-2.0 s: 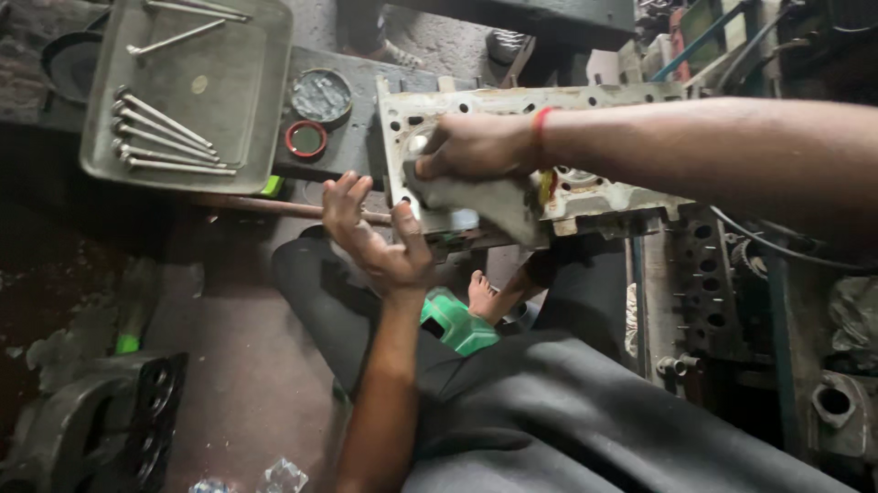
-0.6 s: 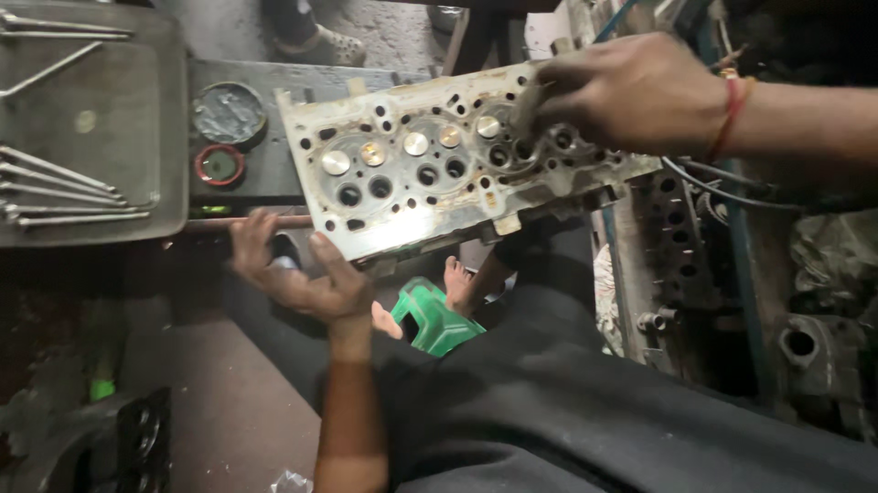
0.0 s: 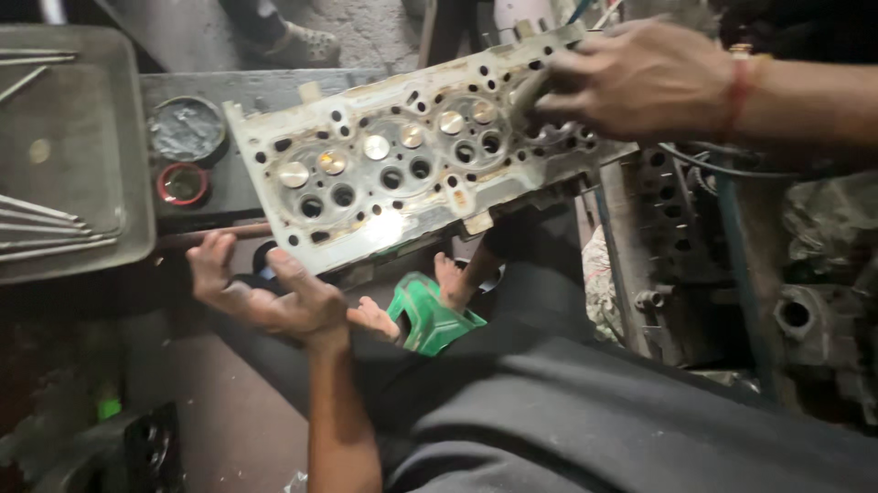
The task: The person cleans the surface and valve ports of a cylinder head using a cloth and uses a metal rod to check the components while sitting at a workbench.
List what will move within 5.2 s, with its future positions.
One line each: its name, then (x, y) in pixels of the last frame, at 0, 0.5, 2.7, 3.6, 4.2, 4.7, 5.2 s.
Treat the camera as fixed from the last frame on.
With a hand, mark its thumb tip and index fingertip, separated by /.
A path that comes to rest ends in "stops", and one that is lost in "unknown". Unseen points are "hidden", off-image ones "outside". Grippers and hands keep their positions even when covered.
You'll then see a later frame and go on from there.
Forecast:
dirty grey cloth: (542, 93) (593, 80) (524, 22) (646, 123) (338, 172) (453, 67) (546, 155)
left hand: (278, 250)/(228, 239) (278, 251)/(229, 240) (223, 277)/(195, 245) (223, 279)/(193, 249) (221, 280)/(193, 247) (209, 293)/(185, 249) (200, 305)/(149, 267)
right hand: (566, 112)/(515, 117) (588, 97)/(568, 95) (475, 69)/(474, 67) (635, 161)/(630, 142) (346, 230)/(313, 207) (409, 102)/(390, 98) (559, 193)/(532, 176)

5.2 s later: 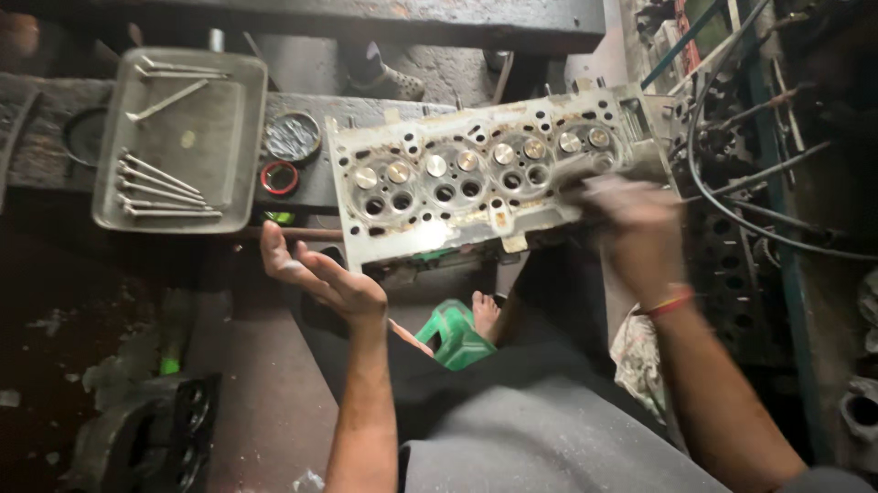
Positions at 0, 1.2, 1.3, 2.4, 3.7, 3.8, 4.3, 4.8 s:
silver aluminium cylinder head: (502, 178) (502, 178) (502, 178) (519, 169) (507, 188) (507, 185) (531, 149) (542, 150)
dirty grey cloth: (593, 182) (475, 368) (470, 374) hidden hidden hidden hidden hidden
left hand: (306, 258)/(272, 228) (323, 370)/(301, 353) (334, 362)/(303, 347) (513, 109)/(466, 111) (445, 112)/(440, 135) (429, 120)/(431, 147) (466, 174)/(472, 172) (387, 29)/(389, 54)
right hand: (601, 216)/(579, 199) (487, 373)/(475, 375) (484, 372)/(477, 370) (517, 222)/(500, 254) (551, 210)/(567, 256) (564, 185)/(586, 234) (556, 98)/(600, 122) (739, 193)/(717, 187)

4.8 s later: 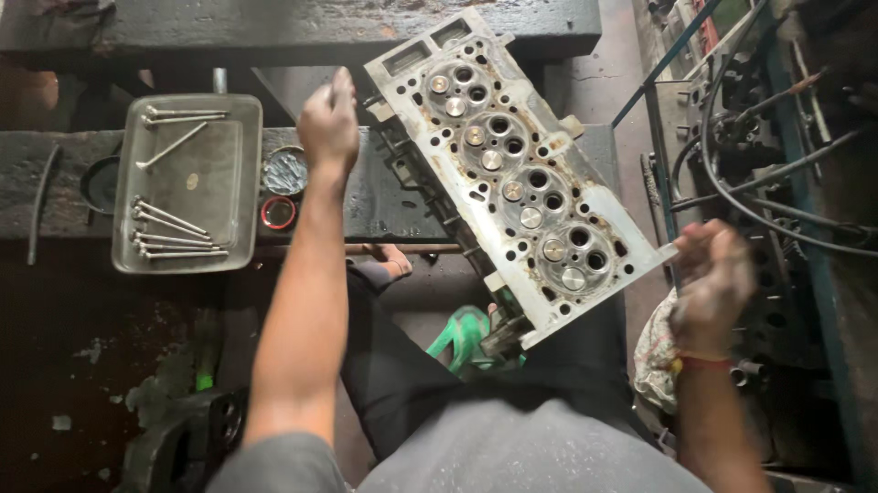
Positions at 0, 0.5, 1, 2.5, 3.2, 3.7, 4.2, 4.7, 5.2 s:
silver aluminium cylinder head: (514, 181) (499, 193) (498, 207) (459, 208) (464, 214) (454, 204) (469, 207) (468, 213) (460, 205)
left hand: (342, 73)/(351, 94) (377, 87)/(361, 116) (366, 226)/(360, 259) (340, 267)/(349, 309) (338, 274)/(353, 295) (334, 281)/(358, 294) (346, 283)/(364, 299) (356, 292)/(377, 306) (323, 293)/(353, 303)
right hand: (724, 226)/(704, 216) (660, 224)/(650, 221) (656, 125)/(664, 114) (594, 93)/(602, 82) (703, 171)/(674, 161) (654, 239)/(616, 234) (658, 258)/(632, 253) (657, 248)/(633, 244) (684, 247)/(670, 240)

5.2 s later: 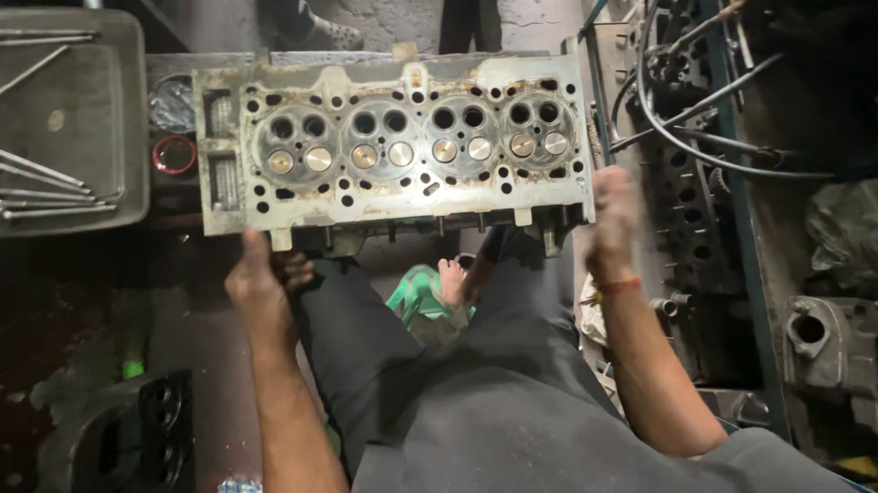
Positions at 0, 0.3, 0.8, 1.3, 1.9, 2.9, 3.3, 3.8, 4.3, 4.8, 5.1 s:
dirty grey cloth: (436, 329) (436, 329) (436, 329) (436, 329) hidden (445, 344) (405, 335) (420, 250) (281, 303) (403, 308) (443, 356)
left hand: (252, 237)/(289, 250) (239, 287)/(259, 283) (274, 300)/(285, 296) (289, 301)/(315, 288) (288, 320)/(312, 306) (433, 343)/(426, 333) (408, 326)/(388, 307) (267, 289)/(225, 286) (268, 247)/(278, 244) (332, 355)/(253, 334) (327, 322)/(257, 288)
right hand: (612, 183)/(600, 179) (550, 194)/(561, 142) (484, 192)/(481, 136) (583, 175)/(567, 172) (570, 300)/(563, 312) (456, 339)/(445, 332) (427, 309)/(396, 265) (438, 249)/(446, 209) (372, 322)/(333, 296) (458, 335)/(424, 326) (474, 366)/(459, 344)

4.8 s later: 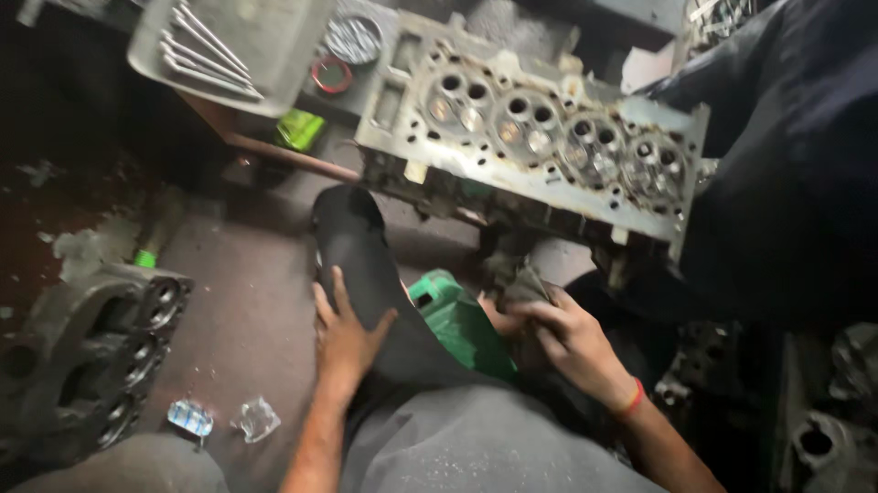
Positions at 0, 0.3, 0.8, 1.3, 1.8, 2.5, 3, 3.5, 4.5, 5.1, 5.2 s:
dirty grey cloth: (519, 288) (515, 350) (478, 316) (414, 273) (425, 283) (423, 279) (424, 264) (429, 270) (431, 275) (488, 294) (507, 287)
left hand: (394, 315)/(331, 269) (398, 283)/(350, 229) (399, 253)/(370, 217) (394, 269)/(378, 233) (395, 264)/(376, 228) (396, 263)/(377, 228) (398, 260)/(377, 231) (398, 260)/(376, 230) (387, 256)/(363, 226) (391, 283)/(367, 243) (404, 304)/(384, 259)
right hand: (542, 332)/(515, 314) (527, 370)/(519, 345) (501, 340)/(490, 310) (468, 301)/(451, 301) (454, 315)/(425, 282) (439, 309)/(432, 287) (438, 297)/(440, 292) (442, 306)/(449, 292) (449, 314)/(446, 313) (492, 332)/(482, 326) (504, 329)/(494, 312)

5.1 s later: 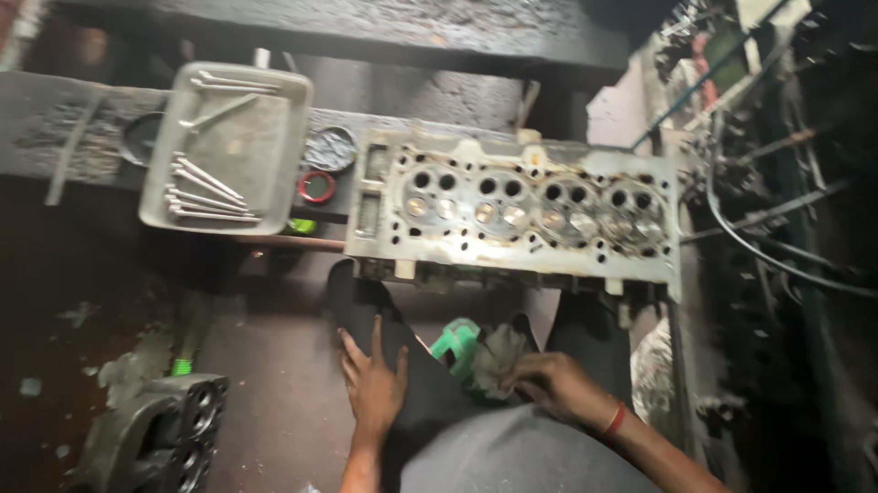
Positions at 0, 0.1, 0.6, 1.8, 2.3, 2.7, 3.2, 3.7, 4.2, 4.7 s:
silver aluminium cylinder head: (516, 208) (516, 208) (516, 208) (516, 208) (516, 208) (516, 208) (516, 208) (500, 204) (500, 184) (512, 129)
dirty grey cloth: (499, 360) (511, 356) (535, 366) hidden hidden hidden hidden hidden hidden hidden
left hand: (408, 351)/(379, 317) (424, 370)/(397, 329) (543, 403)/(533, 325) (453, 398)/(444, 370) (325, 355)/(306, 326) (289, 336)/(261, 312) (374, 336)/(333, 301) (390, 276)/(316, 212) (389, 234)/(315, 174) (398, 70)/(354, 47)
right hand: (513, 389)/(503, 384) (524, 387)/(510, 372) (546, 389)/(536, 374) unknown

